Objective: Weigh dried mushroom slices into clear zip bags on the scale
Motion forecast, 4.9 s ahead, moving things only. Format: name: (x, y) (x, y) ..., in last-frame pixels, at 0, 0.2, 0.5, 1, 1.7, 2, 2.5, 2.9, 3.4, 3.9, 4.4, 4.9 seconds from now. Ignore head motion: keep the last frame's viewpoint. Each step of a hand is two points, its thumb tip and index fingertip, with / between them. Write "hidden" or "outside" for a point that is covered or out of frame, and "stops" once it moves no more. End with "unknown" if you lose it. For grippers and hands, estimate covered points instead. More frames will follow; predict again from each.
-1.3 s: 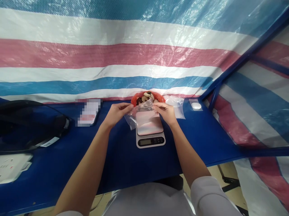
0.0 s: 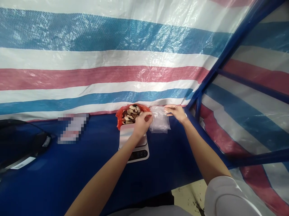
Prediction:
left hand: (153, 117)/(153, 115) (159, 122)/(161, 119) (163, 130)/(162, 126) (163, 129)/(162, 127) (161, 130)/(159, 129) (161, 128)/(159, 128) (161, 130)/(160, 129) (160, 128)/(160, 127) (159, 129)/(157, 127) (121, 131)/(123, 127) (114, 137)/(114, 129) (115, 137)/(114, 128)
right hand: (164, 109)/(164, 107) (165, 107)/(165, 106) (163, 110)/(163, 109) (163, 111)/(163, 108) (160, 109)/(158, 109) (162, 110)/(159, 107) (155, 117)/(152, 114) (155, 117)/(151, 114) (158, 114)/(154, 110) (153, 131)/(150, 125) (150, 133)/(147, 128) (150, 134)/(147, 127)

